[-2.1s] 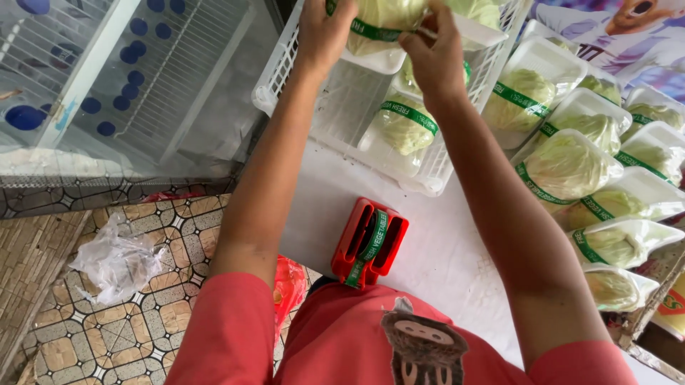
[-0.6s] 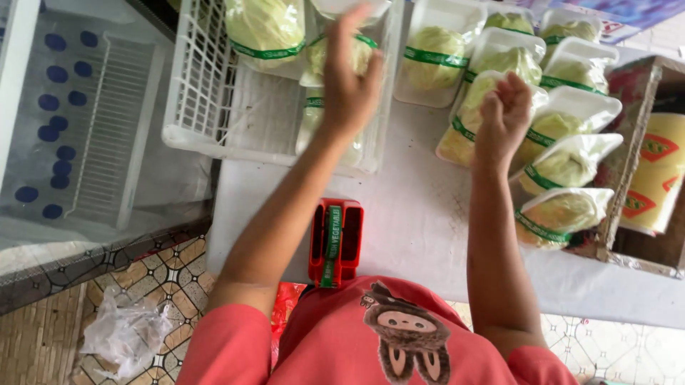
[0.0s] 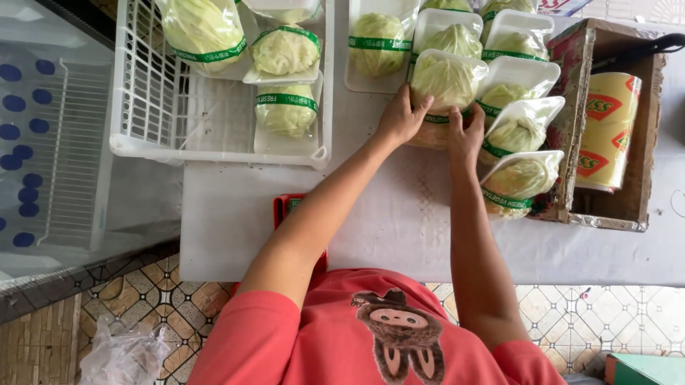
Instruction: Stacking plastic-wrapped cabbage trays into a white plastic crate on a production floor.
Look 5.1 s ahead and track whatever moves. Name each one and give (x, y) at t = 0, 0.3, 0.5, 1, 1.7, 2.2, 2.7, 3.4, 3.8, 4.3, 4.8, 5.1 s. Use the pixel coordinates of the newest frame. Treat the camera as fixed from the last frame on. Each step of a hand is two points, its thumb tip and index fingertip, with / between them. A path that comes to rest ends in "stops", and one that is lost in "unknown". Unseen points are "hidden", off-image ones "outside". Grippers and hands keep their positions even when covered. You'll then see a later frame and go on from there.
large wrapped cabbage tray with green tape: (442, 94) (448, 99) (447, 124) (415, 173) (312, 105) (183, 88) (204, 93) stops
wrapped cabbage tray with green tape: (378, 43) (378, 43) (378, 43) (378, 43) (378, 43) (378, 43) (378, 43) (378, 43) (383, 35) (383, 45) (412, 56) (417, 102)
left hand: (434, 94)/(413, 85) (446, 82)/(422, 78) (440, 94)/(430, 72) (384, 138)/(388, 115) (271, 137)/(239, 64) (145, 103)/(116, 64) (183, 101)/(159, 77) (334, 59)/(305, 19) (387, 33)/(336, 30) (398, 42)/(358, 45) (403, 35)/(386, 27) (380, 86)/(394, 72)
right hand: (459, 103)/(479, 101) (471, 106)/(466, 107) (485, 120)/(476, 110) (456, 172)/(459, 122) (320, 152)/(351, 99) (200, 102)/(209, 45) (219, 106)/(226, 68) (382, 48)/(385, 28) (397, 66)/(408, 47) (400, 78)/(406, 56) (448, 47)/(441, 51) (464, 117)/(441, 65)

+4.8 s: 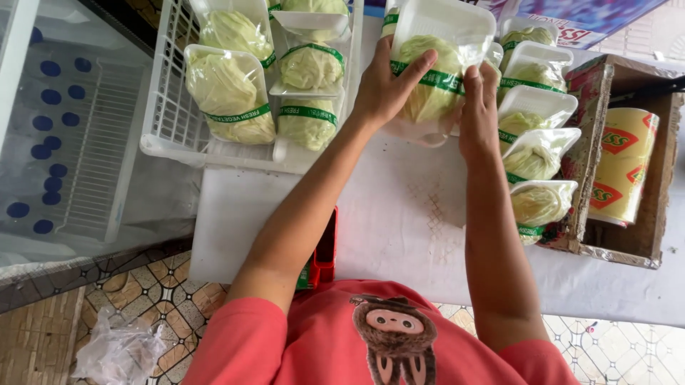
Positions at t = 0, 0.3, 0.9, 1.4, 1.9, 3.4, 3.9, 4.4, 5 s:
wrapped cabbage tray with green tape: (436, 75) (440, 120) (424, 165) (224, 95) (207, 109) (201, 112) stops
wrapped cabbage tray with green tape: (392, 21) (392, 21) (392, 21) (392, 21) (392, 21) (392, 21) (410, 26) (405, 33) outside
left hand: (431, 55)/(413, 46) (411, 100)/(421, 89) (366, 172)/(374, 97) (158, 61)/(145, 26) (164, 87)/(171, 92) (418, 31)/(393, 18) (394, 20)/(369, 30) (411, 7)/(389, 41) outside
right hand: (472, 69)/(463, 72) (489, 135)/(467, 85) (455, 210)/(468, 120) (222, 133)/(247, 75) (218, 136)/(241, 96) (442, 58)/(447, 47) (431, 5)/outside (419, 15)/(424, 6) outside

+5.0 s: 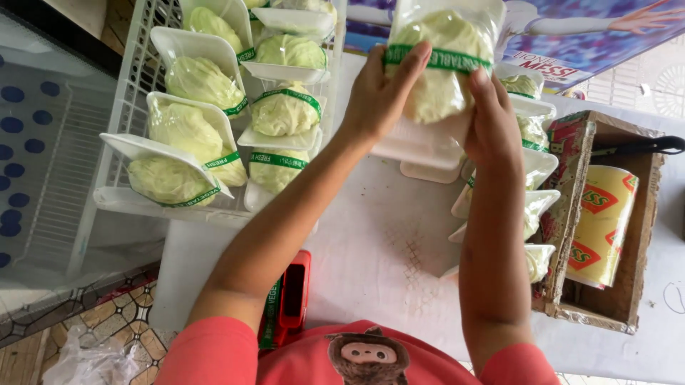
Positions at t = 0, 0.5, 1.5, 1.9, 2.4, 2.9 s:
wrapped cabbage tray with green tape: (437, 73) (443, 199) outside outside outside (276, 123)
left hand: (423, 54)/(416, 70) (368, 240)/(391, 164) outside outside outside (265, 156)/(215, 93)
right hand: (477, 70)/(455, 59) (496, 257)/(500, 175) outside outside outside (307, 138)/(314, 106)

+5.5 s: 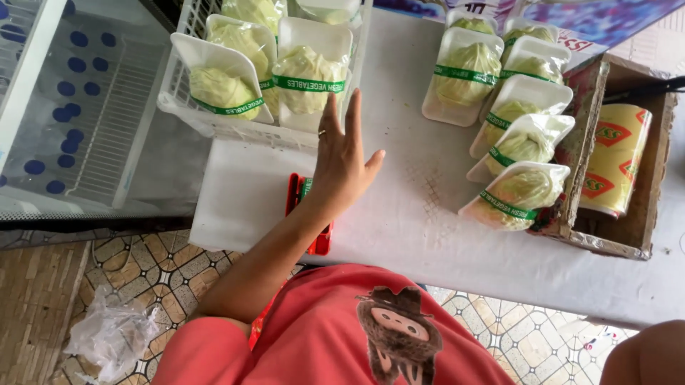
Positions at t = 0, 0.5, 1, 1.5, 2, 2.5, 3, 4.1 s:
wrapped cabbage tray with green tape: (466, 75) (466, 75) (466, 75) (469, 70) (463, 61) (502, 52) (485, 91) outside
left hand: (378, 155)/(356, 91) (456, 165)/(445, 104) (469, 91)/(434, 62) (483, 66)/(452, 55) (473, 52)/(451, 49) (487, 29)/(461, 46) (493, 79)/(454, 68) outside

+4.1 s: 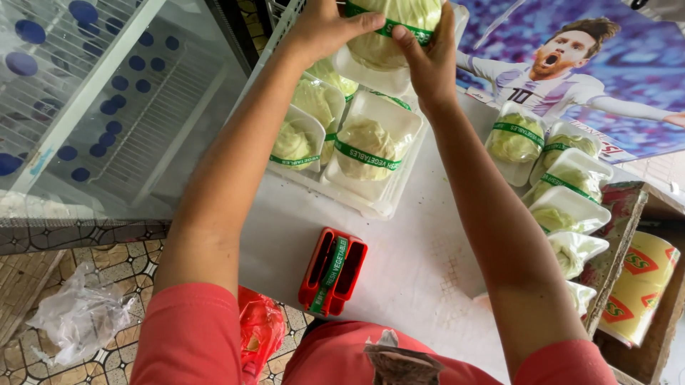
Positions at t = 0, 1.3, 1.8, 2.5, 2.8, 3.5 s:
wrapped cabbage tray with green tape: (391, 30) (406, 64) (412, 56) stops
wrapped cabbage tray with green tape: (515, 139) (515, 139) (515, 139) (513, 133) (512, 132) (620, 132)
left hand: (386, 21)/outside (404, 58)/outside (539, 137)/(530, 88) (524, 127)/(491, 126) (519, 121)/(488, 122) (609, 137)/(576, 106)
right hand: (397, 26)/outside (426, 79)/(457, 56) (539, 123)/(536, 117) (521, 123)/(536, 137) (528, 122)/(533, 139) (622, 170)/(630, 140)

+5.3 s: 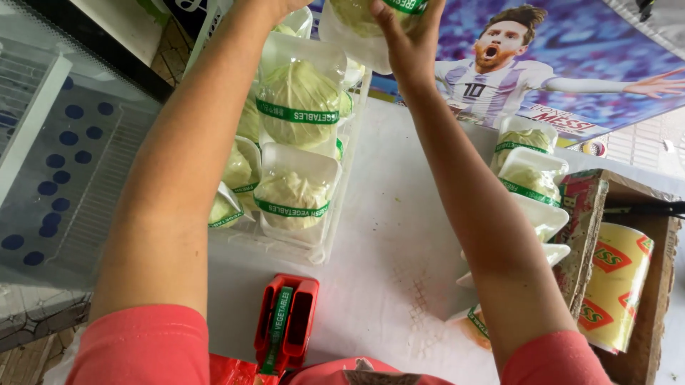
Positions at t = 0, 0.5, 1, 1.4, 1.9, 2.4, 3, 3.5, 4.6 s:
wrapped cabbage tray with green tape: (301, 101) (301, 101) (301, 101) (301, 104) (302, 103) (311, 125) stops
wrapped cabbage tray with green tape: (377, 16) (338, 24) (352, 26) (342, 24) (341, 28) (356, 43) hidden hidden hidden
wrapped cabbage tray with green tape: (474, 324) (474, 324) (474, 324) (474, 324) (474, 324) (474, 324) (474, 324) (520, 313) (529, 354)
right hand: (372, 5)/outside (339, 34)/(364, 22) (345, 33)/(369, 30) (338, 47)/(359, 34) (358, 52)/(360, 44) (411, 98)/(409, 87) (523, 320)/(525, 311) (519, 338)/(560, 325) (581, 360)/(576, 315)

